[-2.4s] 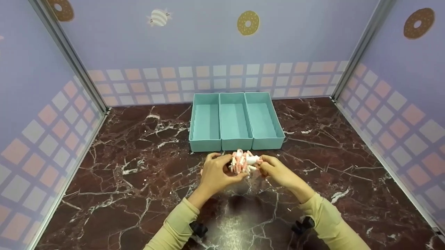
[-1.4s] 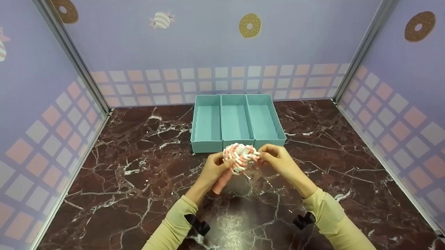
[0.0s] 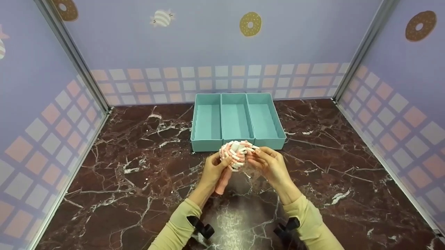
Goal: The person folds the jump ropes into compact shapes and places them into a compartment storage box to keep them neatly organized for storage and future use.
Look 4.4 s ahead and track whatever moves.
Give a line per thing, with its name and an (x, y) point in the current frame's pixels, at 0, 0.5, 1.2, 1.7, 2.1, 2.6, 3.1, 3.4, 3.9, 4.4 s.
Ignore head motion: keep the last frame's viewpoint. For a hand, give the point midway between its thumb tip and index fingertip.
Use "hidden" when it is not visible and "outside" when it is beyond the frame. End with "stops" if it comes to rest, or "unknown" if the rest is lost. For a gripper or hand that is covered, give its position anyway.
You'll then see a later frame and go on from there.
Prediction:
pink and white beaded jump rope: (234, 158) (232, 155) (231, 154) (230, 154) (230, 153) (231, 153) (227, 145) (224, 136) (218, 130) (215, 131)
left hand: (231, 154) (228, 151) (226, 151) (227, 151) (225, 152) (226, 154) (222, 144) (219, 134) (215, 130) (213, 132)
right hand: (253, 149) (251, 144) (249, 142) (251, 143) (249, 145) (250, 147) (249, 143) (253, 140) (256, 138) (264, 132)

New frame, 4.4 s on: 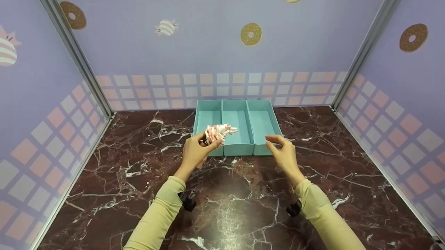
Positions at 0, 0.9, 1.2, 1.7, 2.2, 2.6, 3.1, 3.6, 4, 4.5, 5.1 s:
pink and white beaded jump rope: (216, 135) (211, 131) (210, 129) (210, 126) (209, 125) (208, 124) (208, 122) (207, 121) (206, 119) (207, 120) (204, 118)
left hand: (214, 137) (208, 133) (208, 131) (208, 128) (207, 127) (207, 125) (207, 123) (206, 121) (205, 119) (207, 119) (204, 115)
right hand: (264, 137) (265, 138) (264, 140) (265, 143) (266, 142) stops

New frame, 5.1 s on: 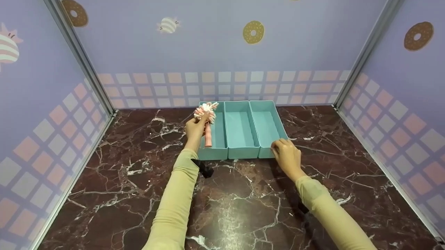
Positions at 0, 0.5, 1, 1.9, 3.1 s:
pink and white beaded jump rope: (206, 117) (206, 116) (211, 122) (216, 128) (215, 128)

